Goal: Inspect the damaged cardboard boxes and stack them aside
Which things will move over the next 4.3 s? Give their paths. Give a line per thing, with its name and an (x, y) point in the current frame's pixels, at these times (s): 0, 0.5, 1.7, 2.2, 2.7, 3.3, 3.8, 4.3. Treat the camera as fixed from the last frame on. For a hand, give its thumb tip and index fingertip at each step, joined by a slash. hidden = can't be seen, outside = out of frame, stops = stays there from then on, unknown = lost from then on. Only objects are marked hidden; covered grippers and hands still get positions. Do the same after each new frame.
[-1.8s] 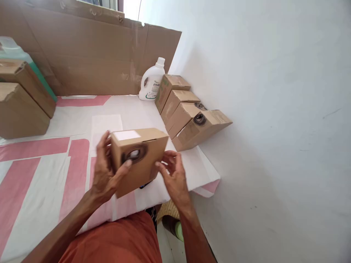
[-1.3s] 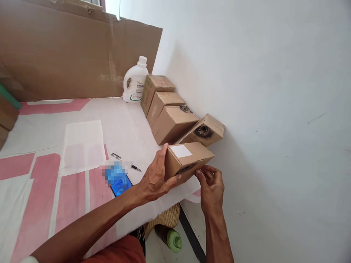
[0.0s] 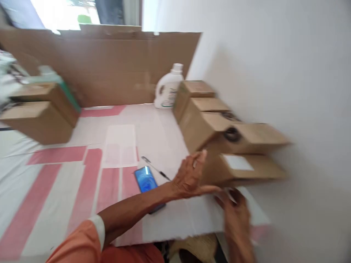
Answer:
plain cardboard box with corner hole: (39, 123) (39, 123) (44, 171) (53, 220) (31, 236) (62, 221) (52, 219) (58, 232)
left hand: (214, 188)/(201, 149) (69, 152)/(60, 145) outside/(37, 184) outside/(25, 222) outside/(47, 219) (42, 255)/(40, 200) (12, 201)/(38, 202) (45, 174)/(49, 198)
right hand: (217, 185)/(223, 183) (112, 167)/(116, 168) (77, 175)/(79, 165) (99, 204)/(100, 192) unknown

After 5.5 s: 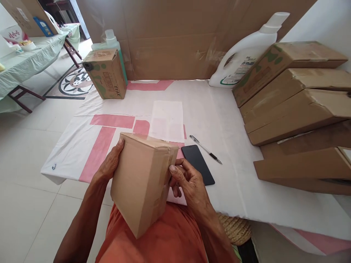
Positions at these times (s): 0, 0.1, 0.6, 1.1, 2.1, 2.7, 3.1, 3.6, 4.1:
plain cardboard box with corner hole: (144, 181) (143, 182) (146, 182) (148, 181) (150, 192) (158, 191) (166, 175) (158, 187) (154, 184)
left hand: (120, 137)/(136, 145) (121, 137)/(135, 146) (132, 140)/(133, 150) (153, 160)/(134, 136) (147, 171)/(134, 134) (141, 159)/(137, 141) (133, 191)/(120, 154) (113, 244)/(109, 163) (92, 219)/(106, 157)
right hand: (169, 164)/(171, 171) (169, 165)/(170, 172) (174, 167)/(173, 173) (175, 168)/(175, 176) (208, 163)/(205, 148) (179, 168)/(184, 142) (175, 205)/(198, 135) (159, 214)/(188, 147) (178, 196)/(181, 152)

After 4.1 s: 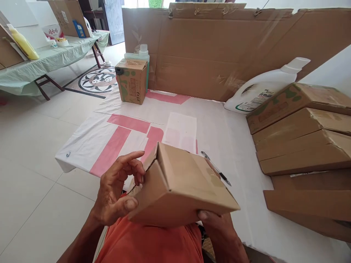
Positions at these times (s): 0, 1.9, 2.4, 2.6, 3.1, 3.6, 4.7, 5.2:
plain cardboard box with corner hole: (178, 187) (159, 196) (160, 209) (166, 208) (170, 199) (186, 217) (172, 214) (177, 221)
left hand: (135, 203)/(141, 153) (151, 177)/(151, 153) (142, 171)/(150, 164) (139, 165)/(148, 161) (147, 169)/(147, 156) (161, 179)/(163, 163) (168, 163)/(169, 167) (167, 169)/(177, 169)

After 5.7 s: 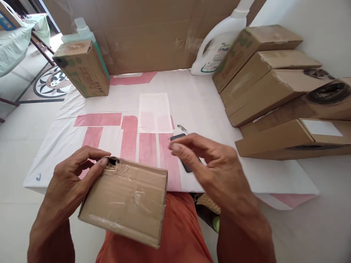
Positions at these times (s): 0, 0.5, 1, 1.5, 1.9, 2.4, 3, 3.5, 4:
plain cardboard box with corner hole: (126, 201) (132, 206) (141, 202) (137, 204) (142, 206) (144, 205) (141, 206) (142, 199) (148, 203)
smartphone: (182, 148) (184, 150) (183, 149) (185, 154) (189, 167) (219, 156) (223, 164) (216, 164) (241, 162)
left hand: (109, 159)/(109, 159) (112, 159)/(113, 158) (122, 154)/(123, 155) (118, 156)/(120, 157) (119, 157)/(124, 157) (118, 157)/(125, 156) (118, 157)/(127, 156) (115, 150)/(125, 152) (126, 169)/(140, 152)
right hand: (170, 147)/(168, 153) (183, 157)/(184, 163) (180, 154)/(189, 148) (181, 162)/(193, 154) (186, 165)/(186, 170) (217, 159)/(206, 160) (204, 174)/(197, 158) (195, 171)/(202, 159) (202, 171)/(210, 160)

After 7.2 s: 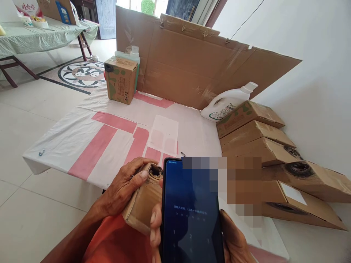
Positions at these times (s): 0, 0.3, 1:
plain cardboard box with corner hole: (145, 199) (144, 199) (135, 190)
smartphone: hidden (193, 216) (243, 214)
left hand: (150, 168)/(161, 166) (148, 167)/(159, 165) (123, 155)/(133, 153)

